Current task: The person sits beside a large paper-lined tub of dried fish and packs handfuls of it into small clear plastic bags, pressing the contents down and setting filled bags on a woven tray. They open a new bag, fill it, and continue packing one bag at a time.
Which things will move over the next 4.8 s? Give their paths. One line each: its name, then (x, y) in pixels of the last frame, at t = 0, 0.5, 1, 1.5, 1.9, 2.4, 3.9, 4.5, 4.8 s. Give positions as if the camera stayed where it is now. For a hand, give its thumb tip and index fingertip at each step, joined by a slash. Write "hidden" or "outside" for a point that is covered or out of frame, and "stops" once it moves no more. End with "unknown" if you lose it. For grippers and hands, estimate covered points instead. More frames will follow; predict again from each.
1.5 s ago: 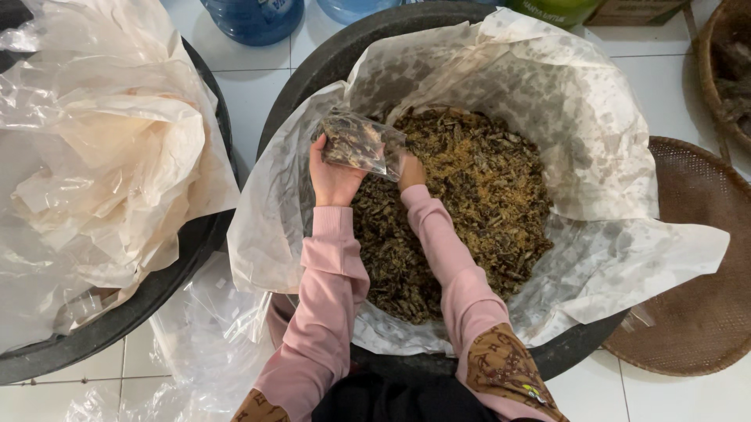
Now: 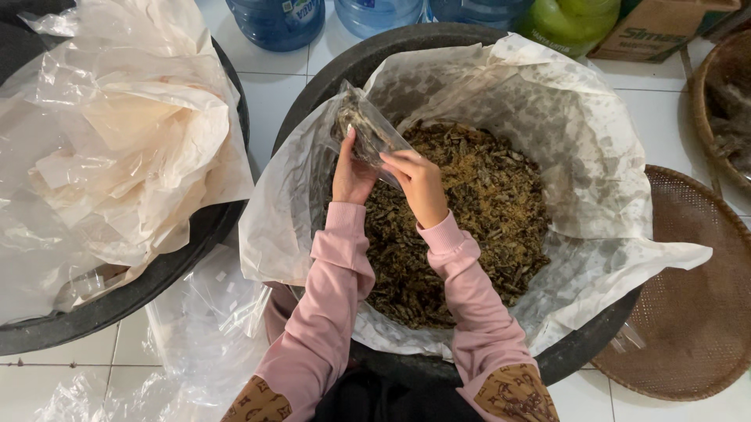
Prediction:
small clear plastic bag of dried fish: (370, 134) (368, 137) (376, 146) (359, 143) (364, 147) (377, 151) (418, 168) (429, 177) (412, 162)
left hand: (349, 129)/(364, 122) (350, 130)/(364, 125) (345, 126)/(364, 122) (329, 126)/(357, 120) (336, 128)/(362, 124) (348, 132)/(369, 129) (413, 164)/(418, 164) (420, 167)/(426, 168) (395, 147)/(403, 148)
right hand: (386, 166)/(384, 151) (396, 163)/(386, 132) (430, 180)/(414, 175) (396, 159)/(394, 154) (392, 159)/(388, 152) (440, 172)/(442, 165) (449, 199)/(455, 175) (458, 199)/(458, 183) (498, 177)/(496, 169)

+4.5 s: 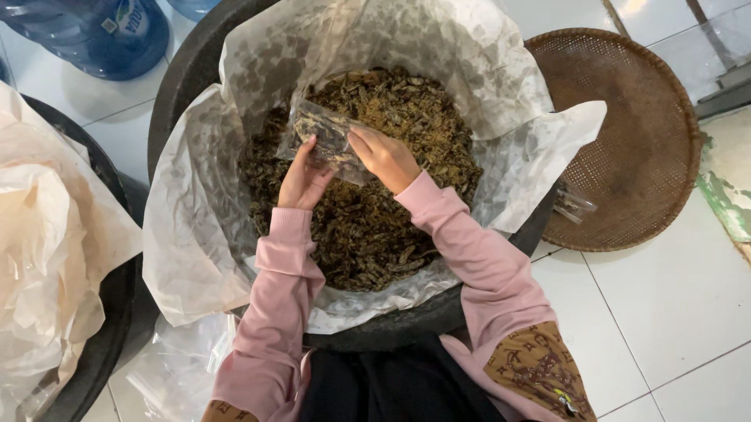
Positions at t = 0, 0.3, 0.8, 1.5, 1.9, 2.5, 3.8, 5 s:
small clear plastic bag of dried fish: (325, 140) (303, 132) (258, 140) (238, 143) (246, 143) (245, 142) (312, 135) (324, 126)
left hand: (311, 134)/(322, 132) (276, 125)/(288, 122) (220, 128)/(237, 118) (200, 133)/(220, 123) (209, 132)/(226, 123) (208, 129)/(224, 122) (293, 124)/(308, 119) (308, 133)/(322, 125)
right hand: (364, 148)/(354, 133) (386, 110)/(380, 103) (352, 189)/(348, 186) (283, 145)/(282, 143) (281, 140)/(278, 131) (268, 137)/(274, 128) (350, 136)/(354, 128) (365, 135)/(365, 119)

